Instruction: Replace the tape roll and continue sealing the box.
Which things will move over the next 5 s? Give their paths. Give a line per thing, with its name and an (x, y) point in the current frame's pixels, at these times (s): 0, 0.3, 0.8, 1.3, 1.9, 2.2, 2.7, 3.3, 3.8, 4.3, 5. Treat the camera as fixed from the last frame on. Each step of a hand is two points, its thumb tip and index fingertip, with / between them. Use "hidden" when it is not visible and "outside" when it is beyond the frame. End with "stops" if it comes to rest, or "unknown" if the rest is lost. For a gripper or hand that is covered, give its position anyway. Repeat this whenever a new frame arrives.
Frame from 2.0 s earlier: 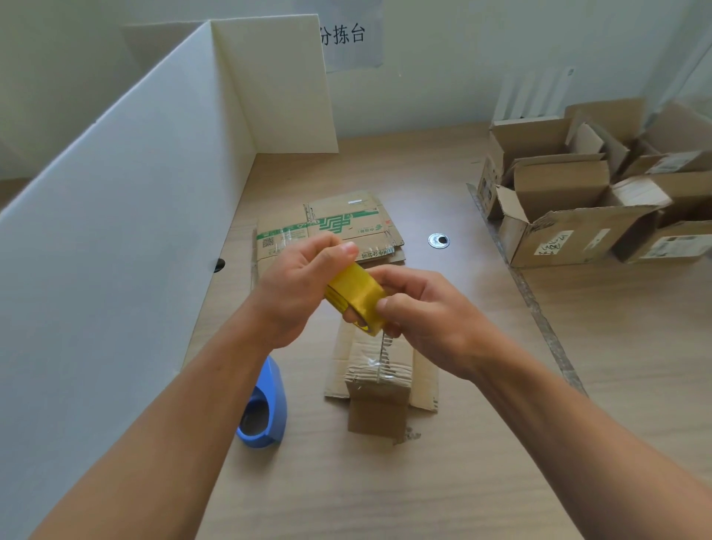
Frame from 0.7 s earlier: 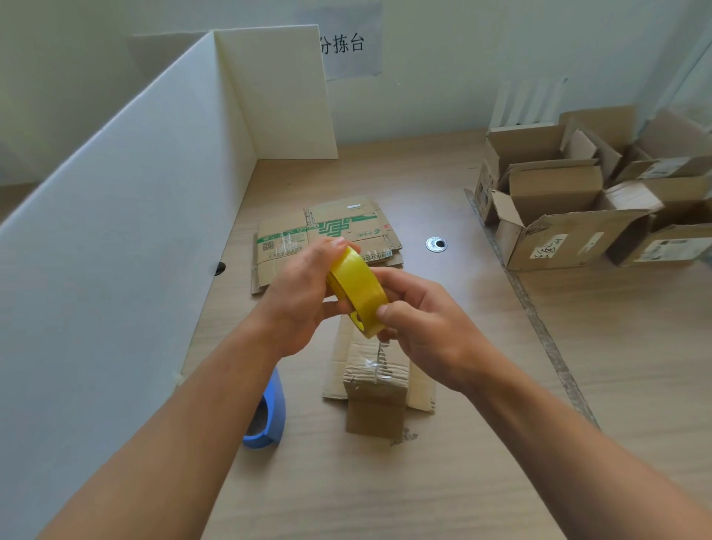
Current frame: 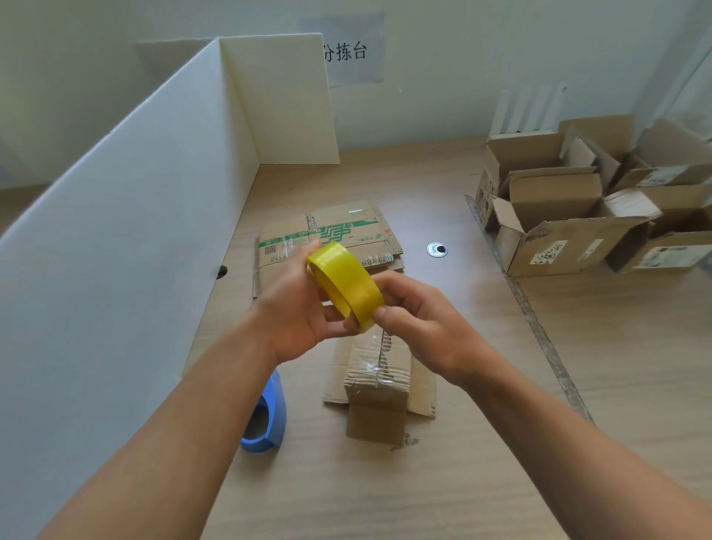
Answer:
yellow tape roll: (346, 286) (356, 274) (362, 261) (369, 258) (363, 254) (359, 249) (366, 261) (388, 252) (388, 265) (376, 244) (375, 269)
left hand: (327, 242)/(364, 268) (356, 245)/(352, 226) (337, 216)/(356, 235) (331, 216)/(364, 244) (328, 222)/(340, 231) (327, 228)/(333, 227) (317, 233)/(362, 256) (355, 247)/(374, 256) (389, 270)/(391, 256) (369, 262)/(373, 236) (357, 248)/(362, 211)
right hand: (373, 309)/(350, 294) (376, 287)/(355, 280) (383, 254)/(368, 224) (399, 257)/(398, 211) (390, 258)/(389, 218) (393, 259)/(398, 222) (395, 264)/(398, 227) (413, 237)/(414, 216) (400, 260)/(396, 246) (405, 245)/(393, 245) (399, 252)/(394, 228)

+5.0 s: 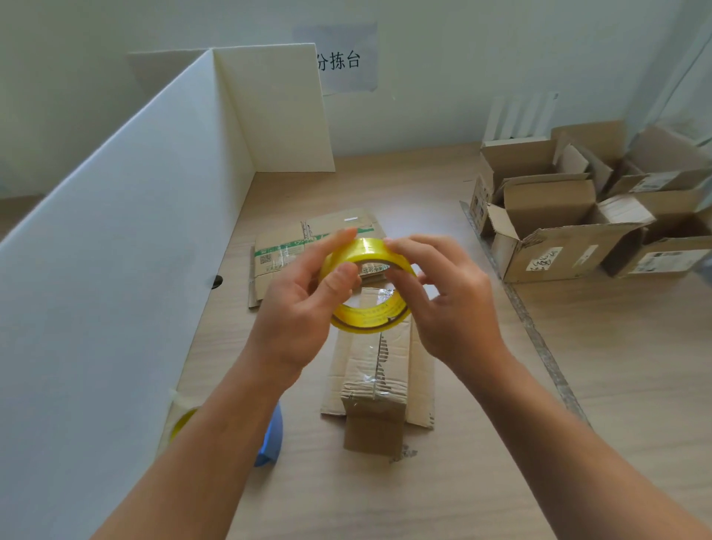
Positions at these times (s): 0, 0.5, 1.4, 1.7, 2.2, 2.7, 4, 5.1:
yellow tape roll: (368, 285) (357, 281) (374, 292) (380, 305) (384, 298) (386, 302) (366, 290) (394, 322)
left hand: (349, 264)/(354, 227) (342, 263)/(354, 236) (356, 298)/(365, 269) (380, 286)/(393, 293) (367, 304)/(388, 302) (371, 297)/(394, 301) (367, 292)/(358, 244) (381, 324)/(399, 334)
right hand: (392, 267)/(387, 243) (384, 276)/(375, 237) (402, 269)/(402, 242) (389, 275)/(387, 253) (403, 261)/(394, 237) (404, 259)/(396, 239) (396, 256)/(391, 218) (392, 289)/(381, 301)

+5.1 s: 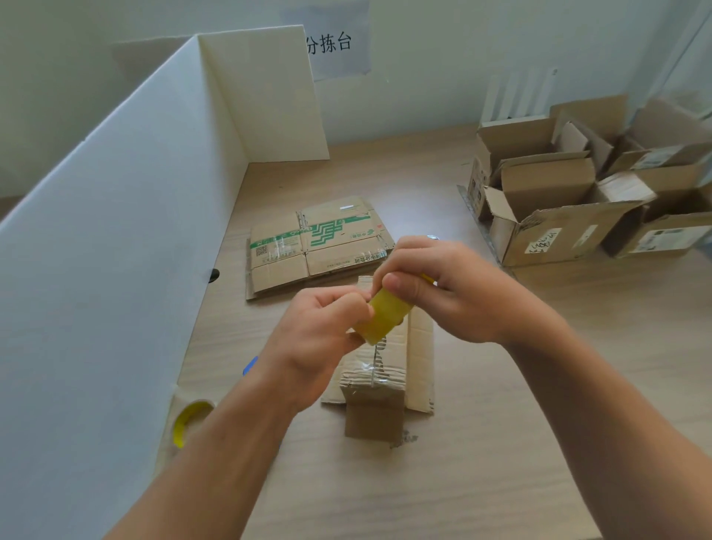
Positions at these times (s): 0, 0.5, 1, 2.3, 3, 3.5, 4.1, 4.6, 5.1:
yellow tape roll: (386, 310) (385, 300) (372, 306) (398, 315) (372, 327) (341, 364) (268, 454) (250, 436) (250, 435)
left hand: (373, 312)/(391, 321) (369, 296)/(395, 305) (357, 311)/(385, 311) (372, 294)/(372, 301) (338, 297)/(347, 303) (313, 332)/(320, 335) (253, 439)/(256, 416) (228, 428)/(239, 399) (236, 421)/(247, 390)
right hand: (383, 276)/(373, 288) (378, 259)/(371, 275) (367, 262)/(359, 281) (392, 261)/(385, 287) (384, 262)/(370, 289) (331, 347)/(325, 330) (249, 412)/(243, 418) (246, 383)/(238, 387) (235, 372)/(232, 379)

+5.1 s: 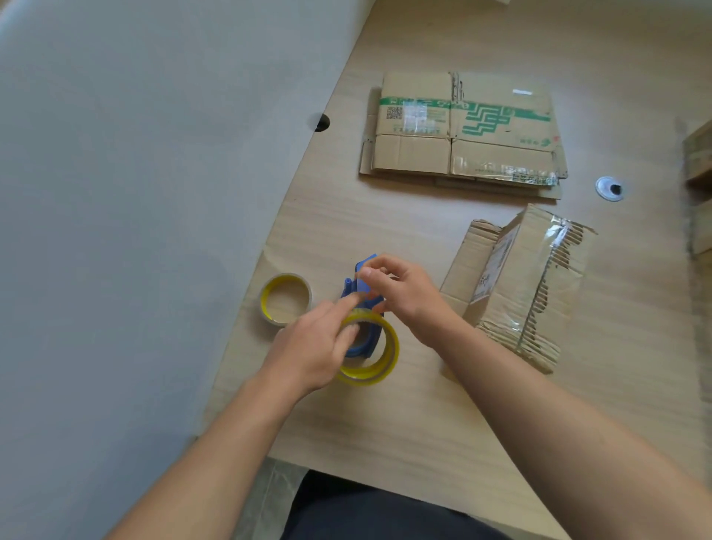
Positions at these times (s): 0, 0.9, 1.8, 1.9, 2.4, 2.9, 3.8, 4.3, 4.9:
yellow tape roll: (363, 347) (351, 325) (343, 321) (350, 322) (365, 352) (360, 344) (362, 340) stops
blue tape dispenser: (364, 305) (370, 302) (372, 307) (377, 308) (380, 303) (382, 314) (383, 315) (392, 326) (389, 322)
left hand: (351, 326)/(363, 292) (330, 301)/(335, 273) (318, 300)/(328, 274) (325, 301)/(332, 276) (349, 327)/(363, 302) (341, 318)/(355, 297) (353, 311)/(357, 299) (365, 316)/(374, 296) (371, 333)/(380, 312)
right hand: (360, 269)/(356, 278) (376, 297)/(383, 260) (382, 304)/(390, 260) (386, 301)/(398, 257) (385, 305)/(391, 262) (391, 314)/(386, 278) (381, 315)/(391, 274) (404, 326)/(411, 282) (402, 330)/(408, 320)

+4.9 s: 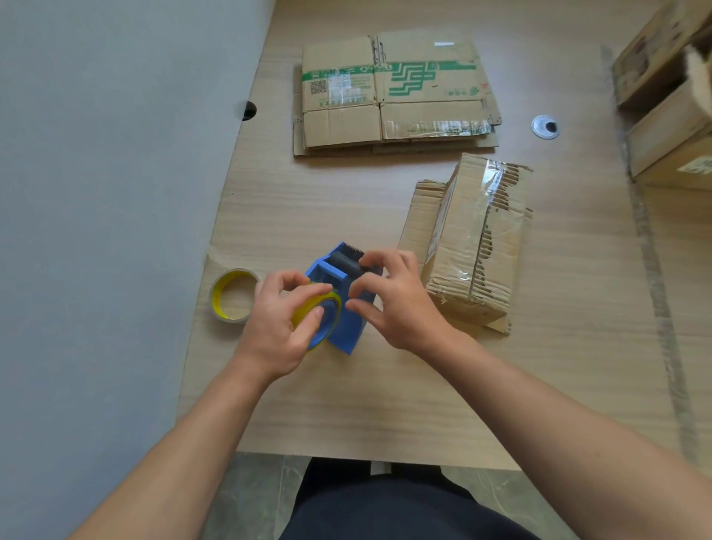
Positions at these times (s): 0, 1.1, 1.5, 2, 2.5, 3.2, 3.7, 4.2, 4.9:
yellow tape roll: (315, 318) (320, 320) (314, 326) (319, 309) (326, 325) (309, 346) (303, 340) (310, 323) (313, 309)
blue tape dispenser: (339, 297) (347, 297) (341, 311) (341, 298) (349, 320) (335, 339) (328, 340) (335, 325) (343, 323)
left hand: (317, 310)/(325, 288) (324, 303)/(335, 276) (321, 303)/(339, 284) (321, 313)/(335, 293) (324, 342)/(339, 327) (304, 361)/(322, 343) (313, 358)/(317, 319) (322, 366)/(305, 298) (335, 368)/(317, 320)
right hand: (351, 302)/(355, 291) (391, 254)/(391, 259) (385, 276)/(377, 264) (378, 263)/(371, 260) (350, 302)/(356, 298) (376, 305)/(368, 311) (373, 311)/(372, 317) (387, 294)/(386, 303) (398, 309)/(392, 313)

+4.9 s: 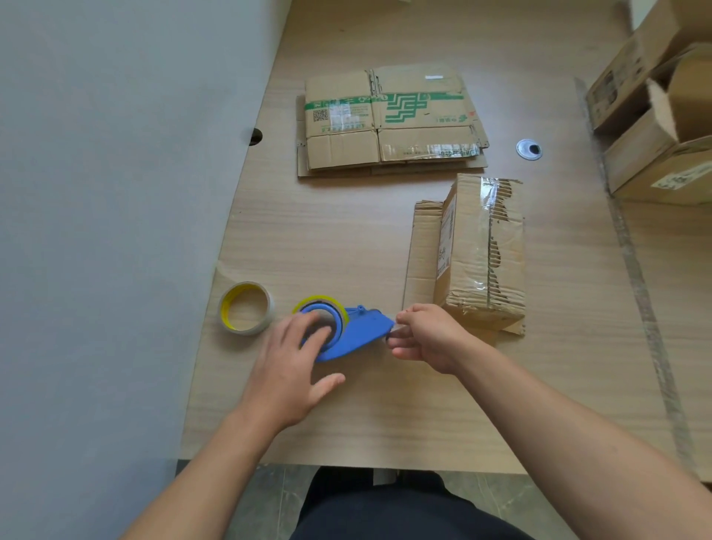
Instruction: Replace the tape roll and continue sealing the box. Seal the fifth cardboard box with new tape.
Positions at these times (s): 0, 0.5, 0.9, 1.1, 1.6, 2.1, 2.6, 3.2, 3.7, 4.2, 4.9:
yellow tape roll: (319, 318) (320, 318) (313, 320) (314, 320) (327, 300) (392, 266) hidden hidden hidden hidden hidden
blue tape dispenser: (348, 332) (352, 331) (346, 333) (349, 332) (361, 316) (427, 296) (411, 304) (399, 295) (396, 292) (395, 292) (404, 291)
small cardboard box with splayed flaps: (476, 254) (476, 254) (476, 254) (476, 254) (476, 254) (476, 254) (476, 254) (476, 254) (472, 257) (471, 255) (457, 242)
left hand: (342, 375)/(324, 329) (342, 360)/(358, 307) (326, 364)/(355, 317) (343, 360)/(357, 315) (360, 338)/(366, 286) (420, 313)/(442, 258) (424, 308)/(440, 265) (415, 294)/(433, 267) (418, 293)/(425, 263) (415, 291)/(425, 259) (422, 290)/(430, 260)
right hand: (400, 318)/(395, 322) (400, 315)/(397, 322) (406, 333)/(384, 327) (391, 334)/(385, 324) (401, 299)/(401, 299) (489, 282)/(483, 286) (557, 301)/(559, 314) (536, 305)/(531, 310) (522, 302)/(527, 298) (504, 310)/(521, 318) (513, 292)/(512, 279)

